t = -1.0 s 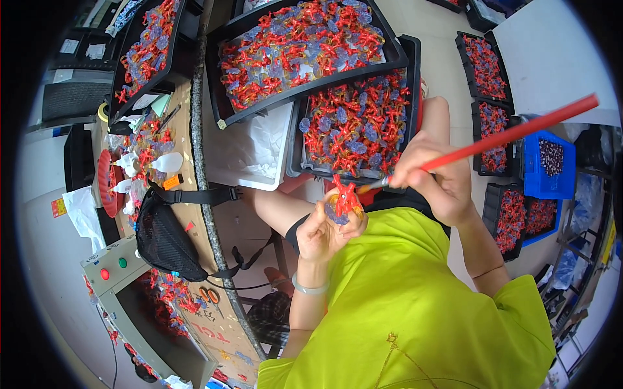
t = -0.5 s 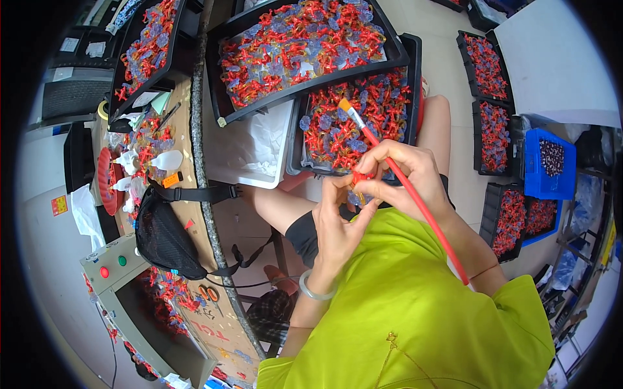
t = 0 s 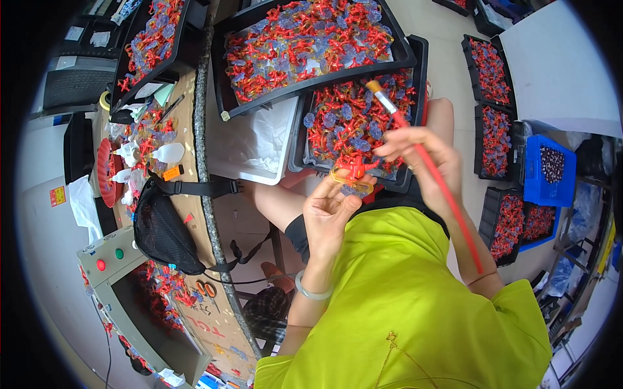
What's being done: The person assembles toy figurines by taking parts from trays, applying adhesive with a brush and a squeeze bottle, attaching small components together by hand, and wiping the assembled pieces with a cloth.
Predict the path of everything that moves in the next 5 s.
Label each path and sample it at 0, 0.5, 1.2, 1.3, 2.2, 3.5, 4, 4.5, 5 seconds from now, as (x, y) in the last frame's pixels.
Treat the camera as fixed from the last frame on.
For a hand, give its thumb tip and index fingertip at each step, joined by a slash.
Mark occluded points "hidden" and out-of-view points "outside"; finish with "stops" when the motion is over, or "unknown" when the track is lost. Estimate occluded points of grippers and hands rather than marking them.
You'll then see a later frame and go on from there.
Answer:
red-handled paintbrush: (433, 172) (475, 171) (484, 159) (480, 174) (411, 186) (422, 183) (425, 180) (422, 180) (427, 178)
red toy figurine with translucent blue base: (354, 176) (349, 180) (350, 180) (351, 181) (354, 195) (356, 191) (356, 186) (361, 190) (364, 183)
left hand: (361, 199)/(353, 169) (362, 203)/(344, 174) (368, 205)/(347, 178) (369, 207)/(349, 178) (319, 178)/(351, 179) (327, 183)/(351, 174) (337, 190)/(353, 167) (345, 196)/(364, 167) (347, 188)/(362, 163)
right hand: (402, 145)/(391, 138) (407, 179)/(402, 178) (386, 176)/(391, 172) (388, 182)/(395, 178) (370, 177)/(385, 182) (374, 173)/(392, 175) (376, 174)/(397, 172) (368, 173)/(389, 171) (374, 165)/(391, 164)

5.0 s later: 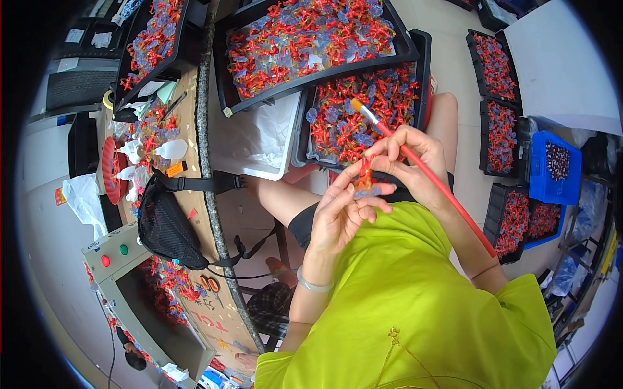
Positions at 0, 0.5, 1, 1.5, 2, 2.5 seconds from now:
red-handled paintbrush: (428, 173) (475, 165) (479, 176) (471, 154) (451, 178) (471, 163)
red toy figurine with translucent blue base: hidden hidden hidden (321, 132) (336, 174) (345, 179)
left hand: (348, 183)/(363, 158) (328, 112)/(332, 107) (286, 62)/(280, 53) (336, 146)/(308, 109) (352, 194)/(329, 154) (343, 197)/(343, 159)
right hand: (375, 160)/(391, 159) (445, 137)/(451, 141) (449, 147)/(456, 150) (446, 140)/(420, 119) (390, 189)/(373, 176) (403, 174)/(398, 177)

